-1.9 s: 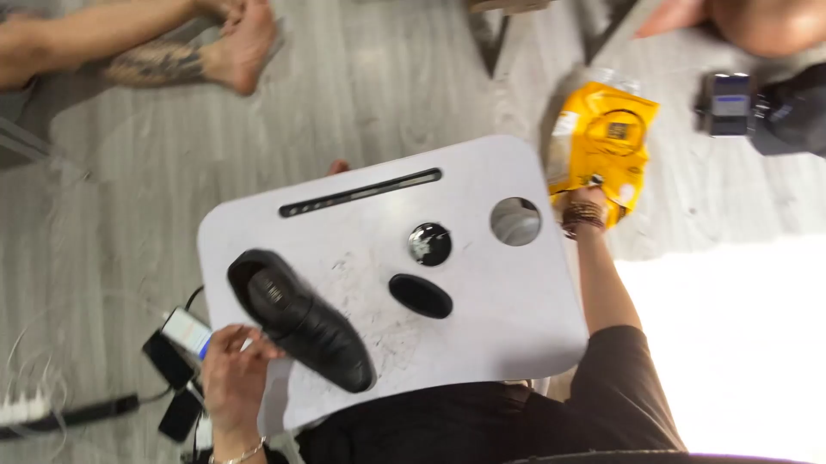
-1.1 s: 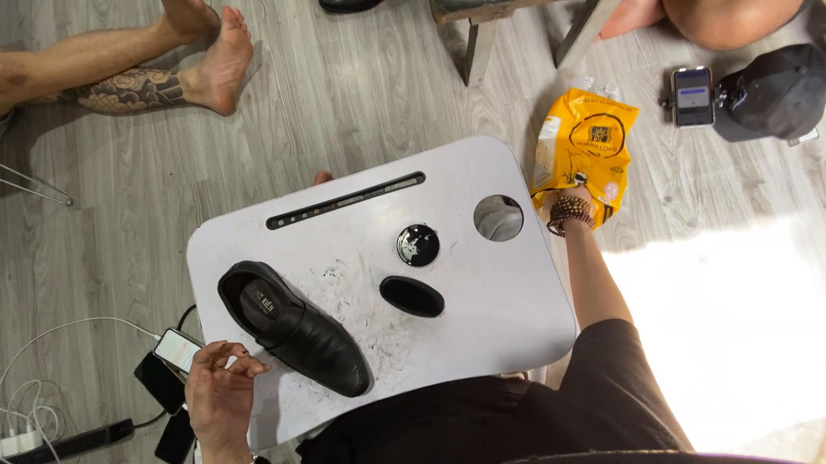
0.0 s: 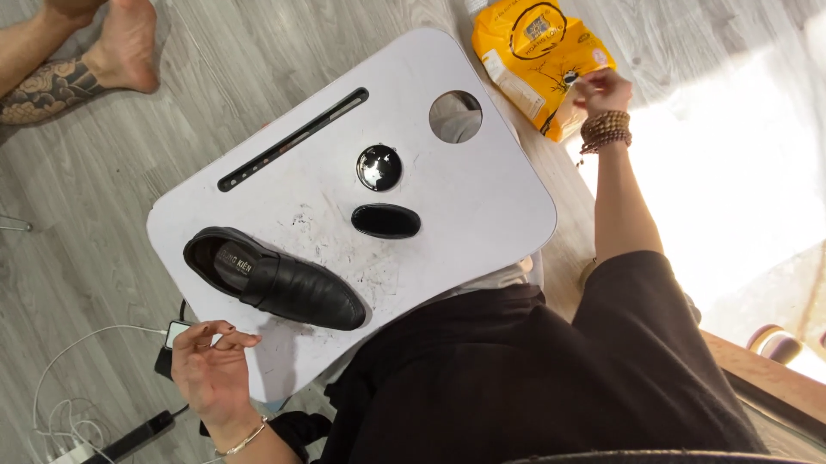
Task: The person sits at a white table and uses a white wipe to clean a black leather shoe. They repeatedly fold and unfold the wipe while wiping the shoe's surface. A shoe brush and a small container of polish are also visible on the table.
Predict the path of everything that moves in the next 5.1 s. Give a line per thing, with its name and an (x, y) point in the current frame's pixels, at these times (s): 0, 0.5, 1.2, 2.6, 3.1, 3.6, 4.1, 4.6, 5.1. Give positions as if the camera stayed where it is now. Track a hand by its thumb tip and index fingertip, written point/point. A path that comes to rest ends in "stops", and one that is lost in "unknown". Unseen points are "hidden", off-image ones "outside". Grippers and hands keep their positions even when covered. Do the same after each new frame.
yellow tissue pack: (539, 62) (546, 63) (554, 61) (552, 49) (583, 111) (578, 68) (538, 46) (541, 30) (441, 130)
white wipe: hidden hidden (603, 87) (632, 61) (600, 74) (478, 126) (256, 221) (156, 324) (129, 331)
left hand: (197, 359)/(202, 326) (171, 344)/(188, 302) (544, 119)/(549, 108) (615, 75)/(616, 61) (623, 12)/(621, 14) unknown
right hand: (583, 88)/(589, 81) (593, 91)/(593, 87) (614, 87)/(615, 73) (640, 59)/(654, 43) (609, 109)/(633, 77) (659, 100)/(666, 97) (548, 110)/(564, 97) (576, 58)/(587, 56) outside

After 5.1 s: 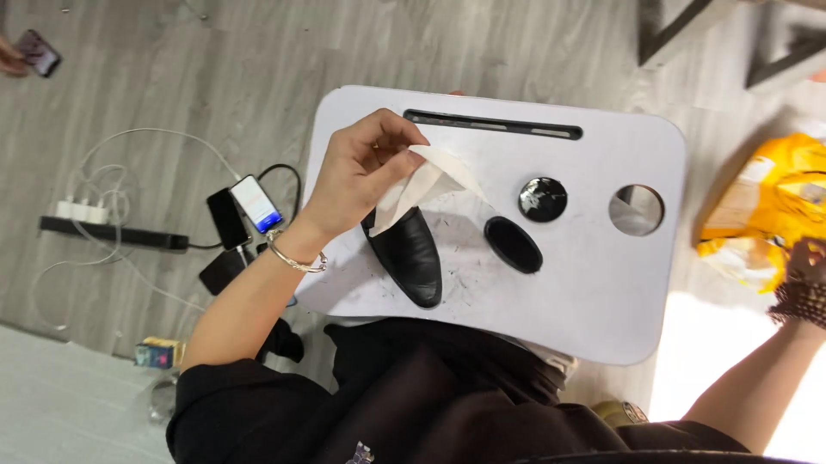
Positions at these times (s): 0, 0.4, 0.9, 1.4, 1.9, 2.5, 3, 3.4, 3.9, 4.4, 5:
white wipe: (426, 180) (476, 286) (510, 287) (556, 286) (490, 282) (492, 277) (544, 286) (505, 310) (518, 315) (487, 308) (482, 303)
left hand: (419, 154)/(422, 142) (459, 274)/(465, 259) (404, 311)/(464, 252) (383, 270)/(485, 252) (422, 312)/(498, 290) (446, 362)/(502, 312) (397, 323)/(480, 255) (464, 315)/(470, 254) (464, 322)/(467, 254) (460, 316)/(462, 278) (466, 308)/(471, 270)
right hand: (814, 193)/(808, 199) (500, 336)/(500, 300) (520, 298)/(514, 297) (575, 313)/(572, 302) (499, 300)/(509, 277) (526, 292)/(511, 297) (572, 317)/(565, 318) (486, 331)/(501, 319) (515, 329)/(504, 319) (495, 301)/(494, 291) (499, 291)/(496, 288)

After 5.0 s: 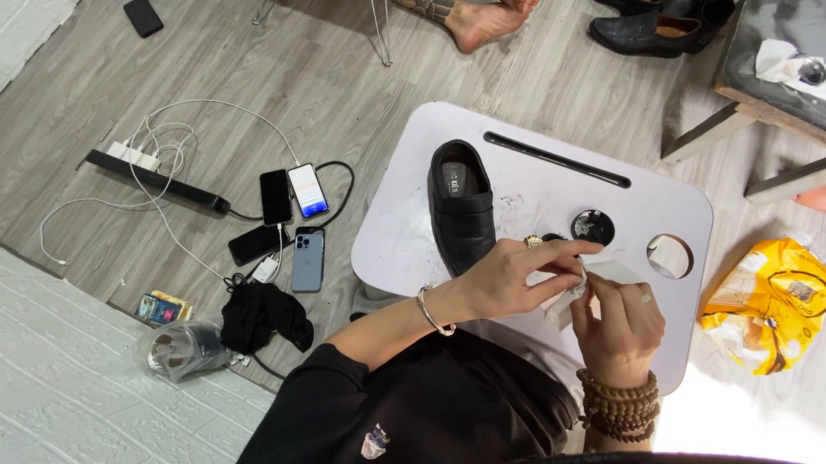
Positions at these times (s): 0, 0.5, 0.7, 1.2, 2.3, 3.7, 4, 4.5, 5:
white wipe: (568, 291) (594, 271) (573, 310) (566, 290) (571, 281) (557, 316) (556, 313) (536, 310) (579, 248)
left hand: (571, 286)/(596, 248) (554, 269)/(569, 220) (546, 269)/(561, 230) (574, 295)/(583, 259) (573, 278)/(594, 248) (573, 282)/(588, 266) (578, 274)/(596, 267) (583, 268)/(604, 256) (580, 284)/(595, 248)
right hand: (584, 283)/(588, 277) (608, 279)/(605, 278) (616, 298)/(602, 294) (588, 291)/(595, 291) (582, 274)/(575, 275) (590, 276)/(585, 274) (588, 271)/(583, 272) (583, 269)/(580, 277) (591, 273)/(586, 274)

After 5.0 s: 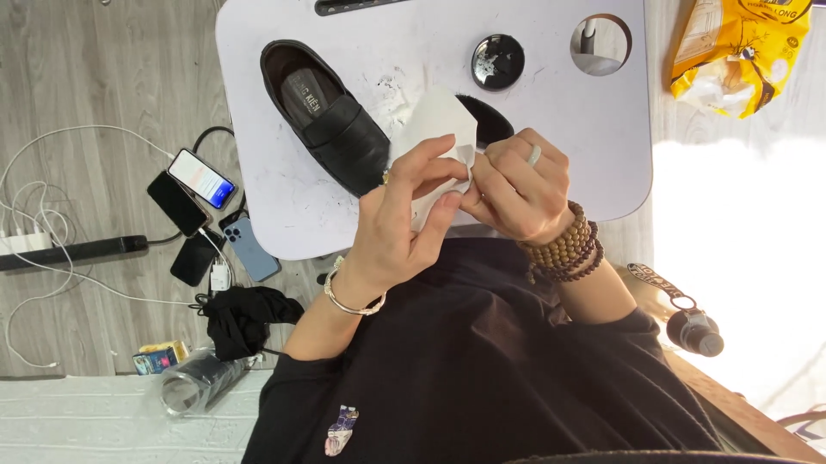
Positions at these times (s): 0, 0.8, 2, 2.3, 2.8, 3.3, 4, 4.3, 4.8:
white wipe: (439, 142) (475, 247) (461, 267) (469, 264) (462, 263) (451, 261) (467, 217) (471, 213) (462, 180)
left hand: (457, 190)/(452, 136) (443, 226)/(415, 197) (437, 249)/(451, 254) (426, 257)/(439, 250) (409, 209)/(439, 231) (408, 213)/(440, 218) (424, 218)/(445, 219) (432, 226)/(450, 226) (441, 214)/(455, 205)
right hand: (468, 167)/(469, 166) (479, 228)/(476, 225) (453, 243)/(457, 231) (447, 238)/(451, 231) (461, 232)/(458, 221) (469, 227)/(463, 217) (496, 233)/(493, 221) (499, 235)/(491, 224) (485, 241)/(489, 200)

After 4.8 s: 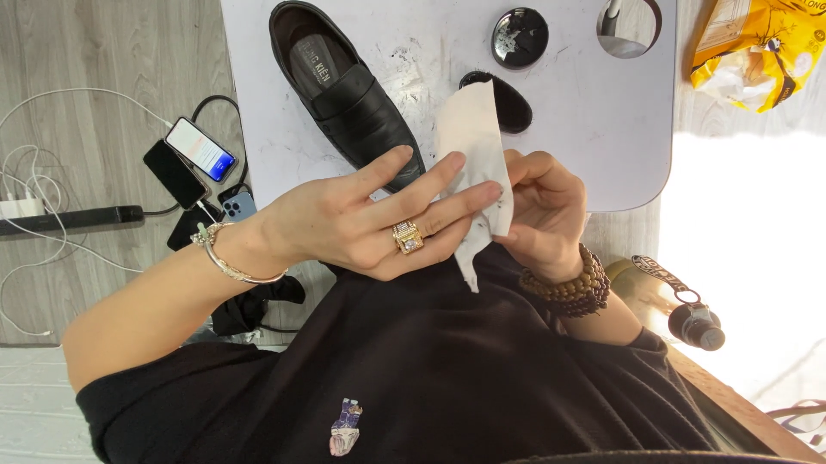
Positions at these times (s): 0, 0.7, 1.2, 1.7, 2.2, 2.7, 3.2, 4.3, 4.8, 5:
white wipe: (478, 168) (488, 167) (486, 227) (479, 236) (454, 249) (450, 237) (449, 236) (477, 242) (482, 207) (475, 186)
left hand: (454, 203)/(470, 195) (438, 187)/(457, 161) (416, 202)/(415, 183) (409, 195)/(425, 179) (413, 183)/(452, 169) (419, 188)/(440, 168) (409, 193)/(439, 175) (429, 197)/(453, 184) (463, 212)/(463, 193) (444, 189)/(437, 166)
right hand: (500, 234)/(506, 190) (487, 188)/(503, 161) (464, 198)/(475, 190) (468, 194)/(474, 190) (489, 198)/(480, 188) (493, 202)/(493, 179) (476, 191)/(489, 180) (492, 194)/(500, 193) (502, 199)/(507, 191) (500, 197)/(501, 188)

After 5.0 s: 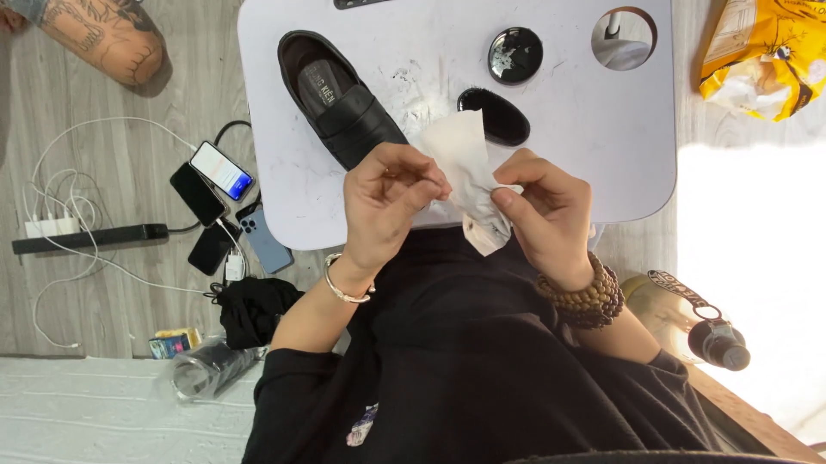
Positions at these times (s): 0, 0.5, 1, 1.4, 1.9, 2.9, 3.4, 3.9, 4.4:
white wipe: (467, 180) (473, 185) (408, 161) (413, 174) (415, 170) (477, 154) (468, 206) (469, 201) (512, 171)
left hand: (437, 183)/(430, 162) (443, 180)/(431, 161) (459, 201)/(442, 185) (468, 203)/(454, 191) (469, 212)/(456, 191) (473, 187)/(466, 130) (478, 172)/(472, 163) (456, 165)/(464, 154) (349, 145)/(411, 101)
right hand: (490, 190)/(492, 182) (483, 187)/(484, 173) (467, 199)/(470, 196) (470, 197)/(476, 192) (483, 204)/(483, 205) (520, 183)/(517, 180) (463, 198)/(491, 140) (489, 175)/(491, 150) (546, 155)/(548, 117)

